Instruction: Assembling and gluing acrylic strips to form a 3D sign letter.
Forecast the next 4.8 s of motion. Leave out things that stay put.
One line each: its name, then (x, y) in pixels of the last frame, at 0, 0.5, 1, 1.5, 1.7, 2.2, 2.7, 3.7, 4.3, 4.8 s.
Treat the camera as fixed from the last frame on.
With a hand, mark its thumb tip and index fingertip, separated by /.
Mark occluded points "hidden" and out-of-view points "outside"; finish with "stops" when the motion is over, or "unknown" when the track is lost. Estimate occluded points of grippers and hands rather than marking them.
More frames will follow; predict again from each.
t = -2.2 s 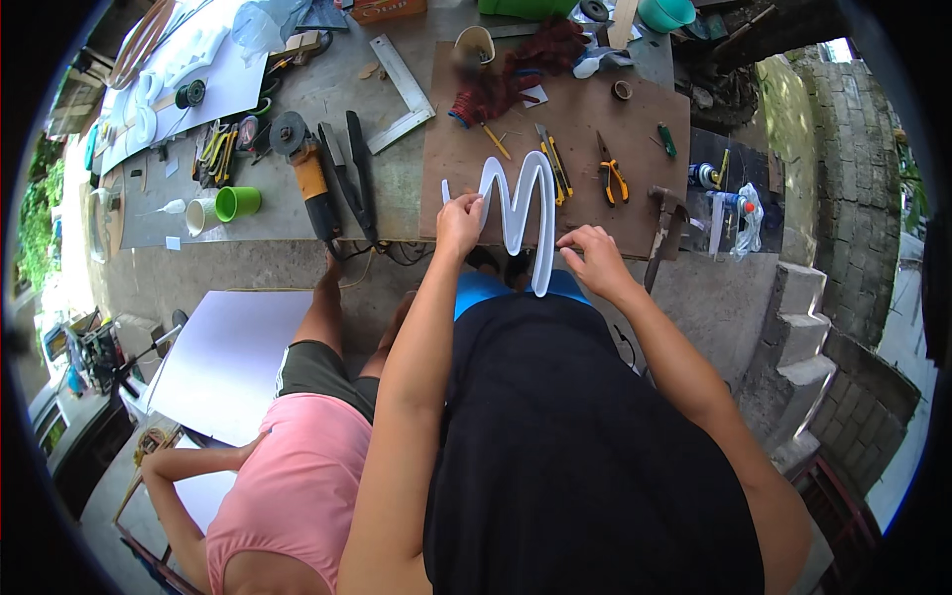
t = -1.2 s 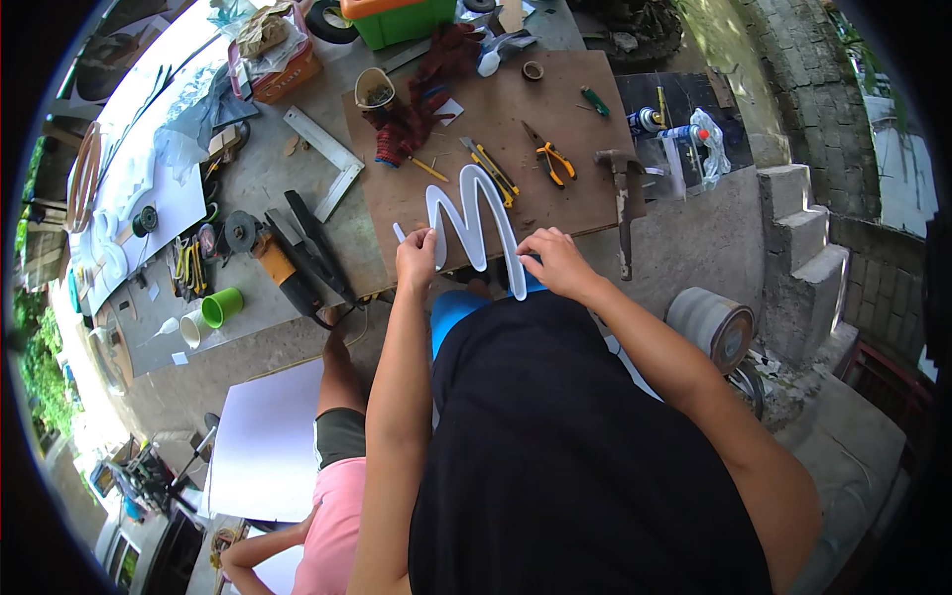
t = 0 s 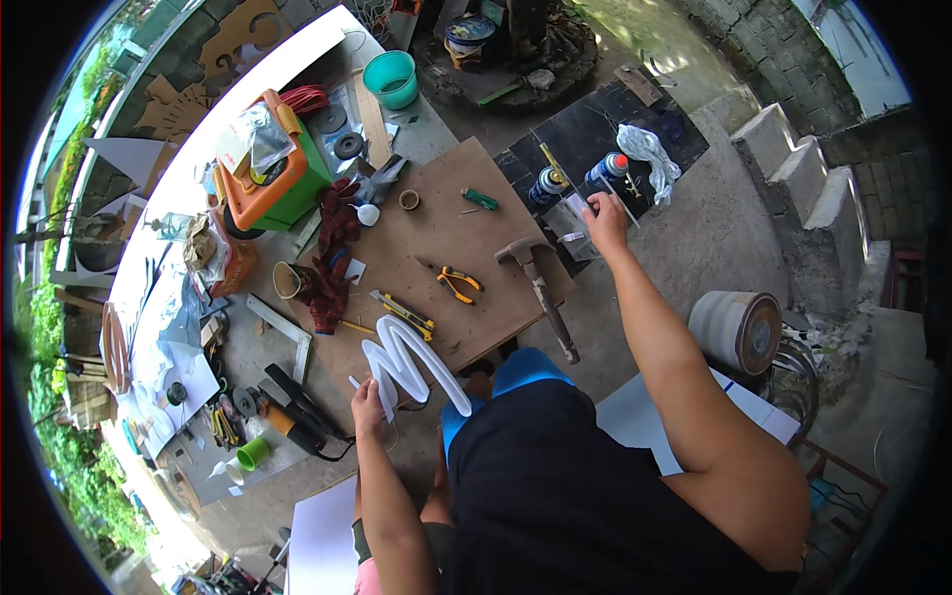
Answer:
white acrylic letter M: (405, 364) (403, 365) (403, 365) (404, 365) (404, 364) (402, 364) (402, 364) (394, 380) stops
left hand: (373, 381)/(378, 379) (372, 381)/(377, 379) (373, 381)/(378, 379) (372, 380)/(377, 378) (373, 380)/(378, 378) (374, 380)/(379, 378) (374, 379)/(380, 377) (385, 370)/(387, 368) (389, 364)/(391, 361) (390, 362)/(391, 359)
right hand: (585, 210)/(591, 201) (585, 209)/(588, 207) (586, 210)/(589, 207) (586, 210)/(589, 208) (587, 209)/(590, 206) (587, 208)/(592, 202) (586, 209)/(590, 200) (592, 193)/(602, 179) (597, 178)/(609, 161) (600, 176)/(612, 161)

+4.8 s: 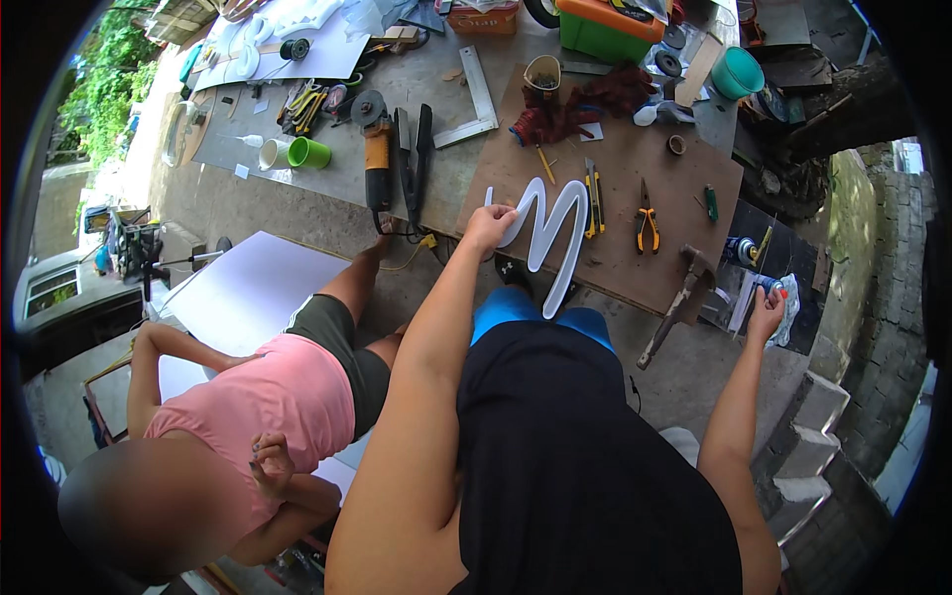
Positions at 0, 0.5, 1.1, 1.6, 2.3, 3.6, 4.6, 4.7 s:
black hair straightener: (415, 168) (415, 168) (407, 163) (430, 190) (494, 203) (524, 182) stops
left hand: (515, 214)/(513, 214) (443, 211)/(416, 201) (408, 206)/(408, 212) (424, 227)/(420, 228) (536, 247)/(518, 208) (526, 226)/(520, 225) stops
right hand: (760, 286)/(772, 287) (767, 270)/(779, 266) (672, 186)/(675, 168) (492, 229)/(461, 191) (530, 235)/(505, 193) (533, 195)/(531, 168) (554, 202)/(535, 175) (552, 201)/(535, 175)

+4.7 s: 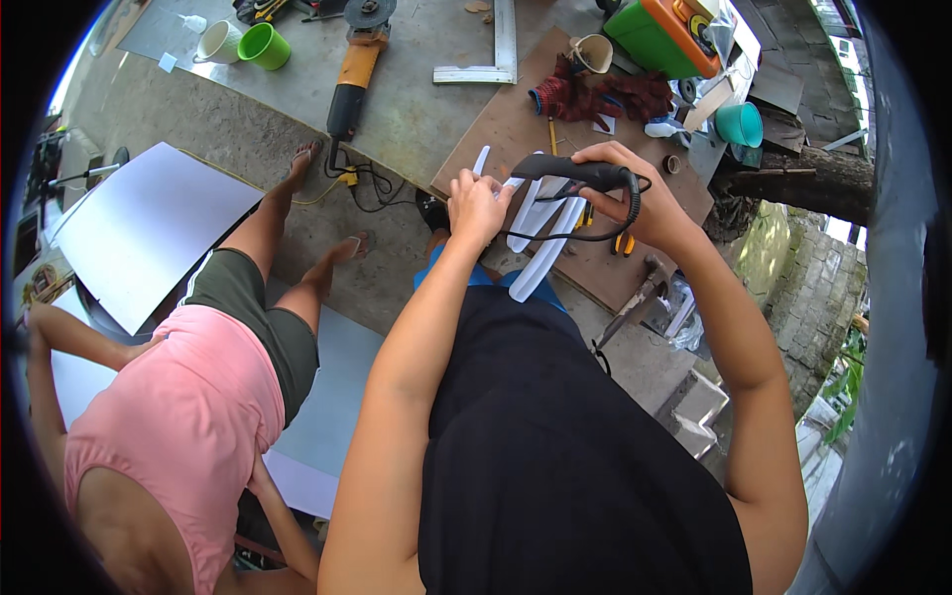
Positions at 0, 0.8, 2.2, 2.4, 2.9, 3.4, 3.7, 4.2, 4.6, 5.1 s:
black hair straightener: (570, 174) (591, 164) (390, 129) (393, 109) (386, 100) (398, 98) stops
left hand: (511, 191)/(497, 193) (506, 187)/(490, 188) (362, 198)/(375, 178) (373, 182)/(379, 160) (373, 154)/(359, 146) (494, 176)/(486, 175) (499, 180)/(489, 176) (503, 186)/(495, 181) (511, 186)/(508, 176) (504, 175)/(504, 167)
right hand: (588, 194)/(581, 161) (599, 189)/(601, 149) (569, 241)/(571, 226) (582, 252)/(584, 239) (596, 297)/(599, 286) (596, 309)/(599, 299) (581, 300)/(582, 289) (565, 276)/(565, 263) (560, 272)/(561, 261) (562, 269)/(564, 257)

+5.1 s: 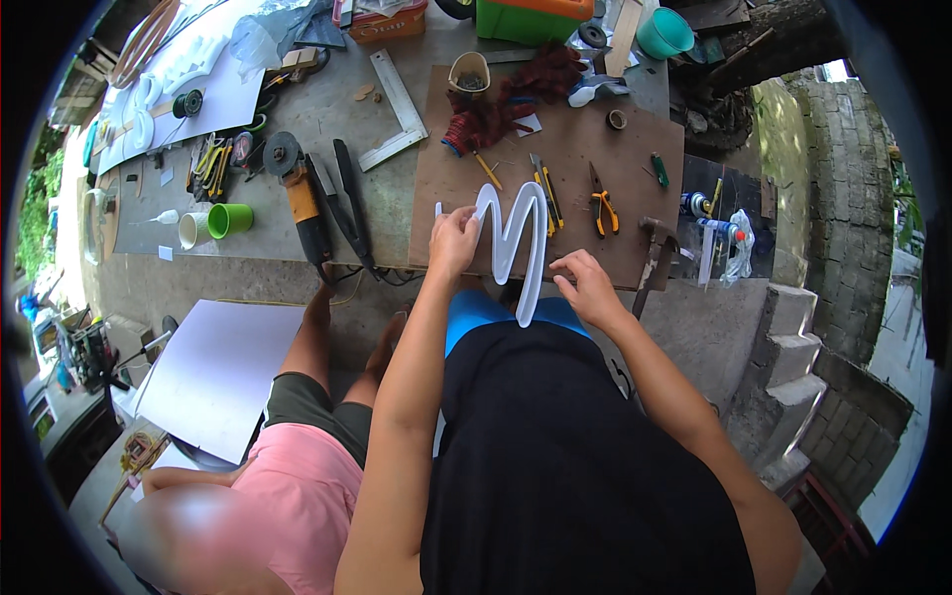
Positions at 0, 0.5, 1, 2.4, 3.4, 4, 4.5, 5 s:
thin wooden-handled needle tool: (727, 259) (727, 259) (727, 259) (727, 259) (727, 259) (727, 259) (746, 224) (569, 222)
left hand: (472, 220)/(470, 211) (432, 294)/(430, 287) (444, 331)/(439, 327) (413, 271)/(410, 266) (428, 341)/(424, 337) (425, 349)/(423, 344) (440, 279)/(436, 272) (479, 240)/(475, 235)
right hand: (559, 280)/(556, 268) (583, 275)/(580, 265) (585, 265)/(582, 256) (591, 302)/(590, 292) (696, 247)/(707, 242) (697, 242)/(703, 238) (747, 225)/(740, 207) (577, 222)/(571, 209)

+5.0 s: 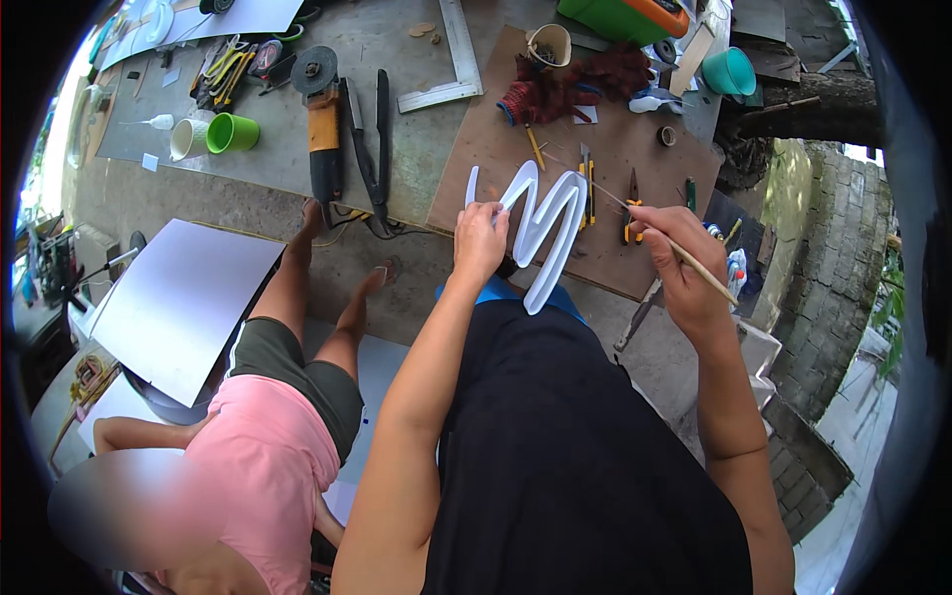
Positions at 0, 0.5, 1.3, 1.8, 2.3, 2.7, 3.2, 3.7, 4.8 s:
thin wooden-handled needle tool: (654, 232) (581, 200) (570, 201) (568, 202) (579, 201) (572, 201) (569, 201) stops
right hand: (651, 232)/(644, 216) (572, 202)/(572, 195) (565, 203)/(566, 198) (564, 203)/(565, 198) (573, 205)/(572, 199) (567, 205)/(568, 199) stops

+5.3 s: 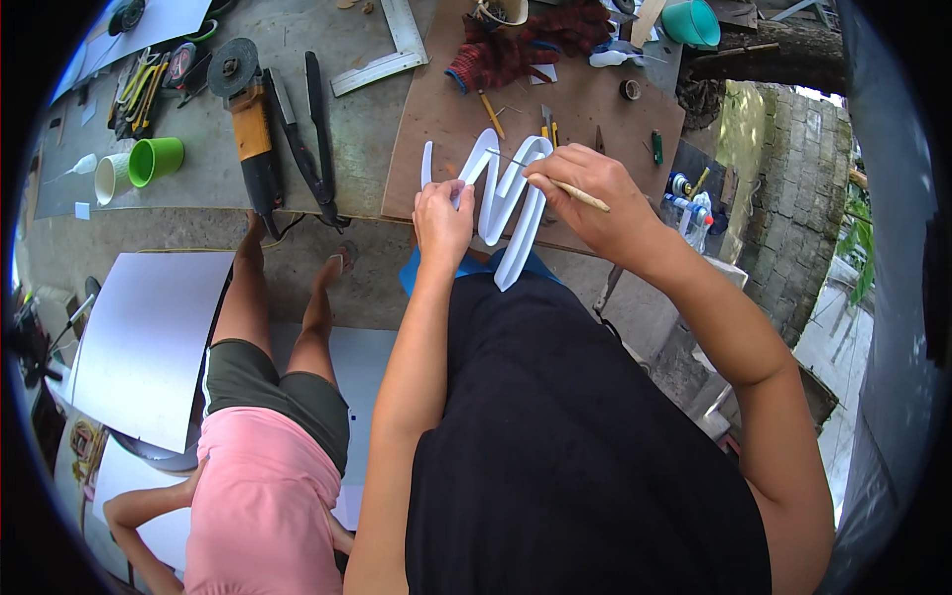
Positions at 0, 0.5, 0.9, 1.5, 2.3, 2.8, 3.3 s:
thin wooden-handled needle tool: (549, 180) (537, 178) (528, 169) (526, 163) (532, 163) (524, 163) (519, 165)
right hand: (536, 187)/(538, 180) (531, 181)/(531, 178) (516, 178)/(519, 169) (516, 175)/(519, 167) (520, 173)/(525, 167) (518, 172)/(519, 165) (515, 171)/(516, 164)

